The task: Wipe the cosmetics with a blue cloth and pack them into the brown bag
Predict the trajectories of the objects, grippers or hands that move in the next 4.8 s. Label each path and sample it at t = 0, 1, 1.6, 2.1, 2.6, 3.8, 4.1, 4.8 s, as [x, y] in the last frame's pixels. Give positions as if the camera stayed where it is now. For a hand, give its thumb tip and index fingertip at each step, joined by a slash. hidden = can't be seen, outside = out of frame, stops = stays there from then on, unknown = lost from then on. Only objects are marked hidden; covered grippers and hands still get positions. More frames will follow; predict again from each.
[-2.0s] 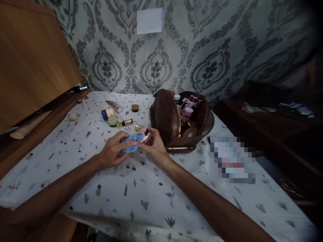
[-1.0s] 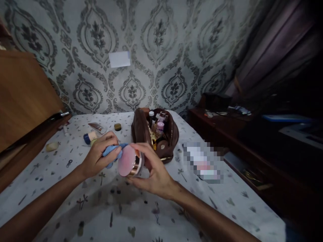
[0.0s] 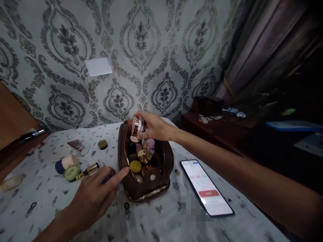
pink-lidded rose gold jar: [138, 128] [132, 134] [135, 131] [136, 134] [136, 135] hidden hidden [138, 139]
left hand: [112, 182]/[129, 168] [111, 185]/[127, 167] [111, 185]/[126, 168] [110, 186]/[125, 169] [111, 185]/[126, 169] [113, 184]/[125, 165] [115, 184]/[128, 165] [109, 203]/[110, 199]
right hand: [139, 136]/[133, 118] [134, 142]/[127, 135] [137, 139]/[132, 132] [140, 140]/[127, 132] [140, 143]/[137, 136] unknown

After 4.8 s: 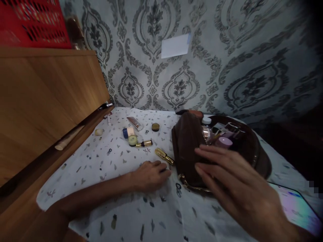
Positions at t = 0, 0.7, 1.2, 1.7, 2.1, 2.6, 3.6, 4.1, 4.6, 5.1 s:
blue cloth: hidden [111, 131] hidden hidden hidden hidden hidden hidden [135, 131] [135, 131]
rose gold squeeze tube: [135, 123] [135, 123] [135, 123] [135, 123] [135, 123] [134, 123] [133, 125] [136, 127] [157, 140] [152, 137]
navy jar with peach lid: [129, 132] [129, 132] [129, 132] [129, 132] [129, 132] [126, 133] [123, 135] [119, 138] [120, 135] [120, 135]
gold bottle with black cap: [145, 143] [145, 143] [145, 143] [145, 143] [145, 143] [145, 143] [145, 143] [145, 143] [150, 148] [142, 167]
left hand: [165, 178]/[165, 175] [113, 131]/[115, 129] [113, 127]/[114, 126] [126, 122]/[130, 120] [132, 126]/[139, 126] unknown
right hand: [200, 170]/[193, 170] [162, 181]/[157, 182] [161, 181]/[158, 180] [162, 183]/[158, 180] [163, 185]/[160, 182] [165, 185]/[161, 181] [163, 183]/[159, 182] [165, 184]/[160, 179] [156, 172]/[157, 164] [160, 170]/[159, 159]

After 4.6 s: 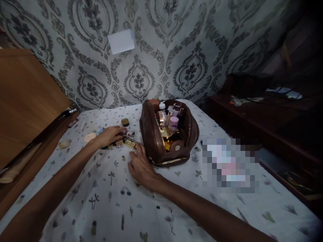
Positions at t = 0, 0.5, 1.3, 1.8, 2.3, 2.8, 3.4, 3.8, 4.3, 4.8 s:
blue cloth: [101, 130] [101, 130] [101, 130] [101, 130] [110, 130] [120, 142] [114, 140] [106, 140] [103, 136] [102, 136]
rose gold squeeze tube: [127, 134] [122, 133] [128, 134] [124, 151] [123, 149] [129, 156] [124, 153] [119, 153] stops
gold bottle with black cap: [117, 143] [90, 168] stops
left hand: [123, 136]/[127, 131] [114, 144]/[110, 148] [125, 137]/[129, 134] [114, 149]/[126, 140] [110, 132]/[113, 131] [118, 147]/[124, 143] [112, 140]/[116, 135] [110, 139]/[111, 135] [101, 136]/[101, 135] [99, 134]/[101, 137]
right hand: [130, 163]/[129, 156] [132, 160]/[131, 151] [110, 161]/[108, 152] [125, 163]/[129, 144] [129, 159]/[128, 148] [132, 164]/[130, 153] [135, 161]/[132, 149] [133, 164]/[131, 152] [131, 171]/[129, 155] [128, 173]/[128, 155]

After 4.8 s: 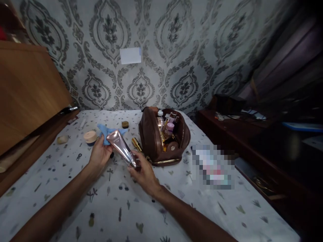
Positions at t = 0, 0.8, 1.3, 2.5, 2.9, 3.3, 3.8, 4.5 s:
blue cloth: [107, 132] [122, 147] [113, 144] [117, 148] [101, 135] [134, 166] [117, 151] [113, 149]
rose gold squeeze tube: [122, 149] [128, 146] [123, 148] [125, 146] [122, 149] [117, 147] [123, 152] [127, 159]
left hand: [104, 131]/[106, 134] [128, 148]/[123, 143] [113, 136]/[116, 139] [121, 143]/[123, 147] [104, 132]/[101, 132] [131, 168]/[136, 159] [122, 151]/[118, 153] unknown
right hand: [128, 168]/[129, 152] [132, 165]/[134, 148] [130, 168]/[128, 150] [137, 153]/[129, 152] [135, 155]/[130, 152] [135, 156]/[133, 158] [129, 169]/[126, 151] [131, 160]/[123, 162]

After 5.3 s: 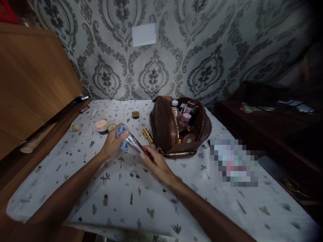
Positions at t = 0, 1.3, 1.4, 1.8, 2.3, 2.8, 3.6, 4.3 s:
blue cloth: [122, 136] [120, 137] [120, 136] [121, 137] [122, 139] [121, 141] [134, 151] [139, 158]
rose gold squeeze tube: [138, 147] [139, 149] [139, 148] [139, 147] [138, 148] [137, 149] [142, 143] [171, 173]
left hand: [129, 129]/[127, 135] [127, 130]/[129, 128] [126, 129]/[129, 128] [127, 129]/[128, 129] [129, 129]/[130, 132] [127, 129]/[127, 136] [145, 147]/[146, 144] [152, 167]/[139, 165]
right hand: [140, 153]/[138, 152] [146, 145]/[138, 153] [146, 145]/[141, 151] [145, 146]/[143, 151] [141, 160]/[140, 148] [136, 162]/[135, 152] [143, 149]/[135, 159] [172, 163]/[166, 138]

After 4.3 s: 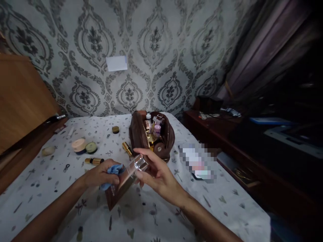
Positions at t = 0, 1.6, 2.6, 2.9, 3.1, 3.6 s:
blue cloth: [113, 173] [145, 144] [146, 135] [141, 129] [143, 123] [139, 123]
rose gold squeeze tube: [126, 179] [156, 114] [150, 117] [150, 118] [150, 118] [147, 118]
left hand: [123, 180]/[115, 180] [145, 144]/[144, 142] [151, 134]/[150, 134] [146, 127]/[150, 126] [147, 122]/[150, 118] [144, 122]/[147, 120]
right hand: [136, 172]/[133, 150] [150, 111]/[149, 107] [148, 122]/[145, 119] unknown

